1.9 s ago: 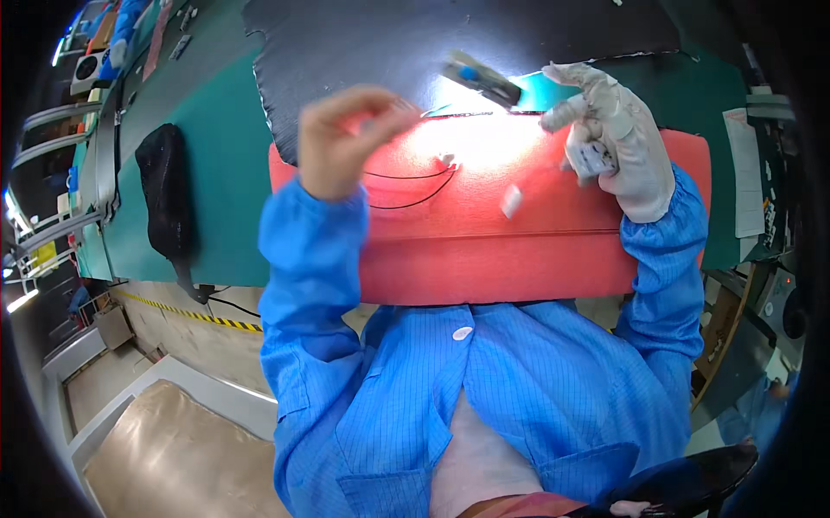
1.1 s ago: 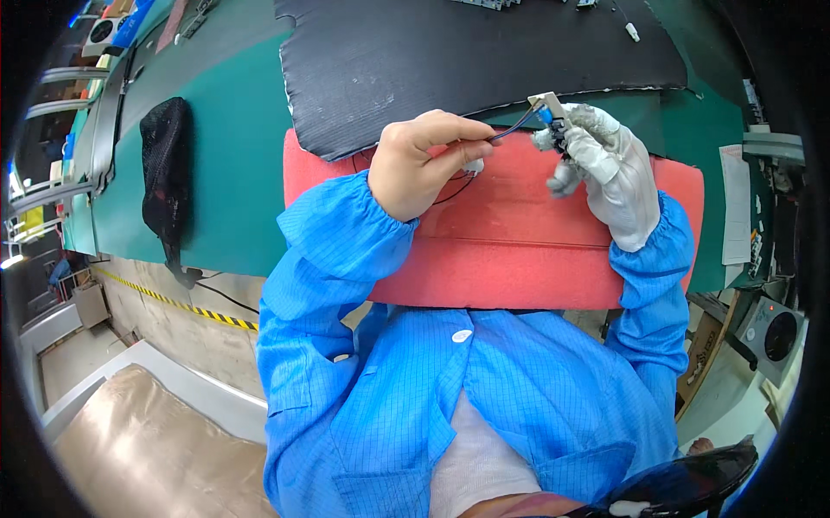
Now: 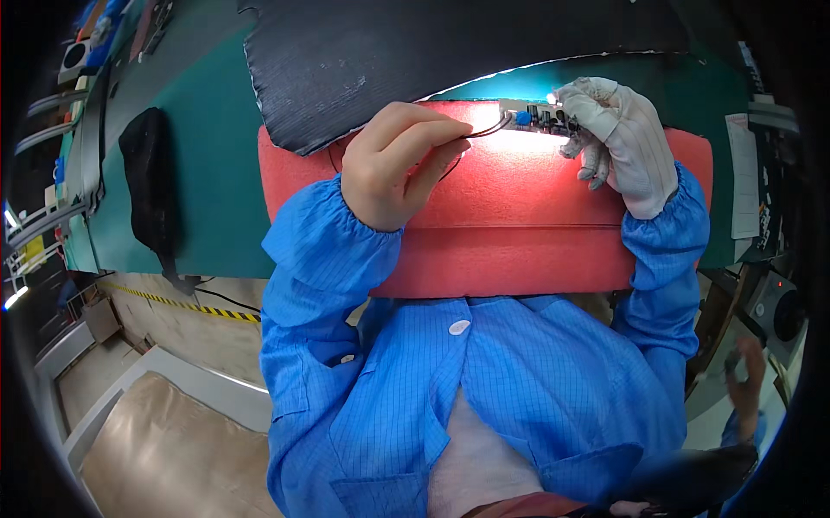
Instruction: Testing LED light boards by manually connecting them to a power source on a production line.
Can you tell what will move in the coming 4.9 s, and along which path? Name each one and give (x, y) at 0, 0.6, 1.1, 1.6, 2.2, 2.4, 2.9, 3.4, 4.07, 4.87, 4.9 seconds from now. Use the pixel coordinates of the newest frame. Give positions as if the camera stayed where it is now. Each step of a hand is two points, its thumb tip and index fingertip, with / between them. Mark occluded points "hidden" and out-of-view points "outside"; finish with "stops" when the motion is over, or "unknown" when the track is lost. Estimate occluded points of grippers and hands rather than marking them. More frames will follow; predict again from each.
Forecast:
LED circuit board with wire lead: (539, 118) (540, 113) (547, 117) (547, 116) (536, 112) (468, 117) (185, 23) stops
left hand: (454, 144)/(462, 125) (455, 146)/(459, 129) (460, 146)/(464, 123) (461, 150)/(459, 126) (493, 147)/(491, 124) (411, 67)/(422, 70) (501, 178)/(529, 163) (514, 238)/(548, 224) (549, 264)/(570, 243) (594, 285)/(609, 271) (591, 285)/(608, 271)
right hand: (574, 94)/(559, 99) (585, 107)/(571, 98) (585, 100)/(567, 95) (587, 93)/(572, 91) (606, 96)/(580, 85) (571, 98)/(559, 107) (564, 92)/(558, 103) (556, 97)/(547, 102) (688, 76)/(664, 100) (595, 165)/(585, 146) (592, 160)/(585, 147)

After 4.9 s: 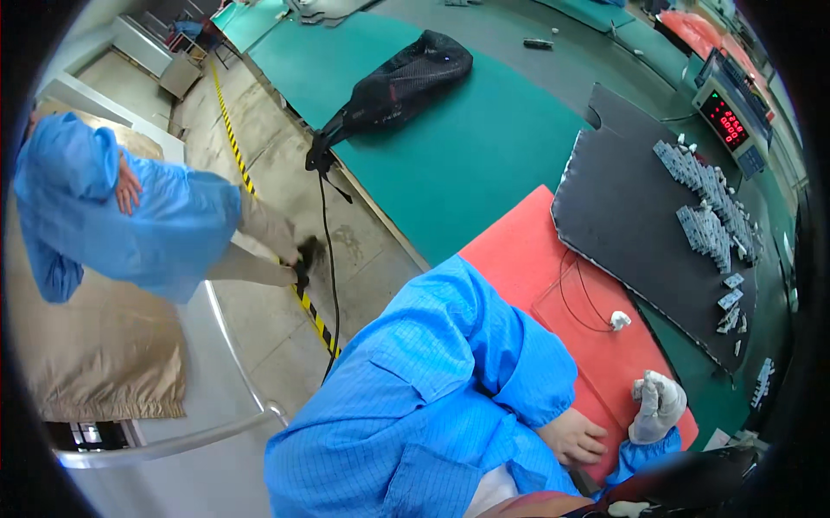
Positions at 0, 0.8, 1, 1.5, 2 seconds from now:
left hand: (562, 464)/(579, 464) (551, 457)/(575, 463) (543, 461)/(572, 466) (544, 461)/(571, 468) (534, 457)/(565, 465)

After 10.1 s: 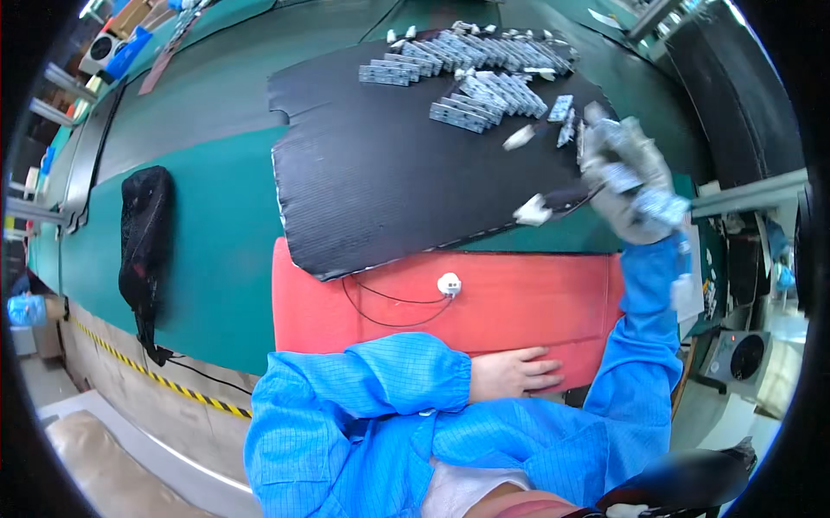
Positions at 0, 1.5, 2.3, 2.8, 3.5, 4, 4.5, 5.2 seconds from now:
bunch of LED circuit boards: (638, 192) (562, 330) (583, 300) (585, 297) (594, 277) (585, 277) (569, 286) (574, 322)
LED circuit board with wire lead: hidden (527, 261) (526, 253) (521, 249) (524, 221) hidden hidden hidden
LED circuit board with wire lead: hidden hidden hidden hidden hidden (570, 251) (557, 246) (531, 228)
left hand: (521, 404)/(544, 392) (457, 281)/(451, 267) (464, 286)/(450, 276) (468, 298)/(455, 277) (454, 274)/(447, 263) (479, 271)/(492, 259) (484, 292)/(487, 279) (449, 262)/(460, 248)
right hand: (641, 138)/(606, 128) (561, 291)/(541, 245) (562, 227)/(546, 257) (561, 219)/(549, 250) (584, 207)/(552, 208) (576, 209)/(539, 205) (571, 203)/(526, 217) (555, 254)/(527, 254)

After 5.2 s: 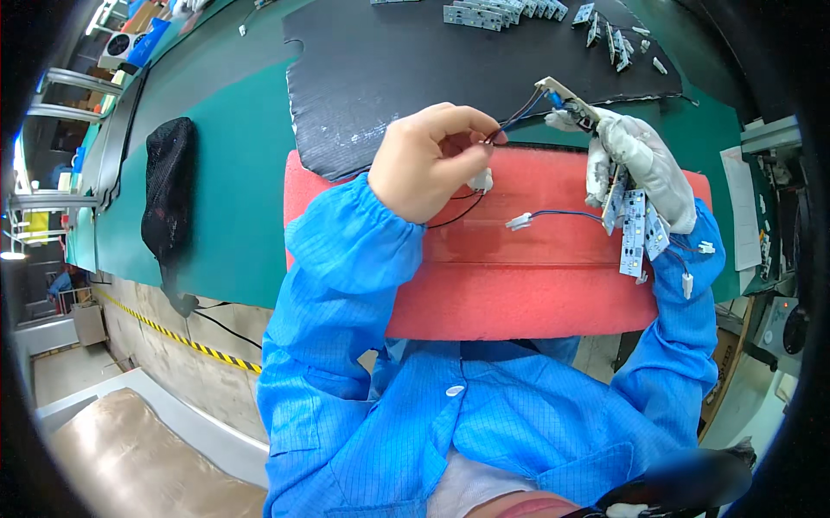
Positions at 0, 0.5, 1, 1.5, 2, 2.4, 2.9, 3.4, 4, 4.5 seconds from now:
bunch of LED circuit boards: (635, 223) (633, 228) (630, 221) (629, 220) (633, 189) (633, 187) (630, 216) (626, 222) (626, 218) (623, 212)
LED circuit board with wire lead: (568, 105) (570, 161) (550, 147) (551, 142) (417, 65) hidden hidden hidden hidden hidden
LED circuit board with wire lead: hidden hidden hidden hidden hidden (597, 142) (574, 111) (585, 147) (558, 140) (557, 130)
left hand: (480, 151)/(491, 137) (474, 176)/(477, 162) (478, 174)/(479, 161) (481, 179)/(482, 160) (371, 62)/(384, 59) (511, 160)/(512, 145) (496, 159)/(493, 145) (481, 165)/(480, 155) (486, 173)/(481, 163) (480, 171)/(477, 163)
right hand: (599, 127)/(569, 142) (617, 167)/(612, 136) (577, 127)/(590, 177) (580, 126)/(587, 169) (602, 100)/(570, 114) (608, 99)/(569, 96) (601, 113)/(575, 116) (601, 161)/(594, 120) (583, 132)/(578, 135) (587, 110)/(589, 149)

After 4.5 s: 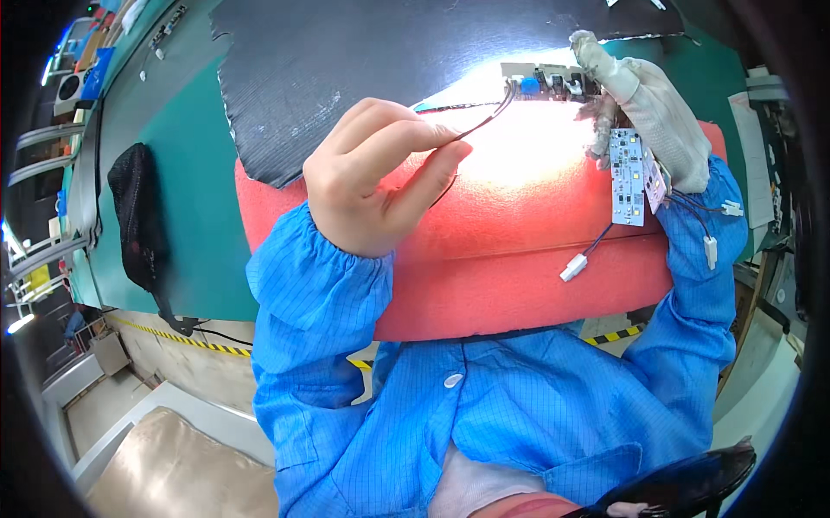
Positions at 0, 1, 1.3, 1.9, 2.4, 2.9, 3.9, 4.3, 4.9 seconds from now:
bunch of LED circuit boards: (634, 177) (654, 149) (648, 214) (652, 184) (646, 184) (642, 119) hidden hidden hidden
LED circuit board with wire lead: hidden (602, 95) (558, 73) (558, 115) (535, 86) (394, 27) hidden hidden hidden
LED circuit board with wire lead: hidden hidden hidden hidden hidden hidden (499, 29) (531, 52) (575, 81)
left hand: (451, 146)/(444, 138) (504, 147)/(506, 129) (459, 127)/(453, 114) (445, 149)/(438, 136) (444, 152)/(437, 137) (308, 35)/(322, 37) (505, 99)/(499, 98) (484, 108)/(476, 91) (475, 141)/(448, 126)
right hand: (581, 53)/(586, 99) (618, 13)/(557, 46) (594, 118)/(551, 68) (584, 78)/(564, 80) (582, 63)/(565, 73) (652, 10)/(613, 21) (580, 58)/(528, 85) (572, 70)/(535, 85) (614, 113)/(604, 58)

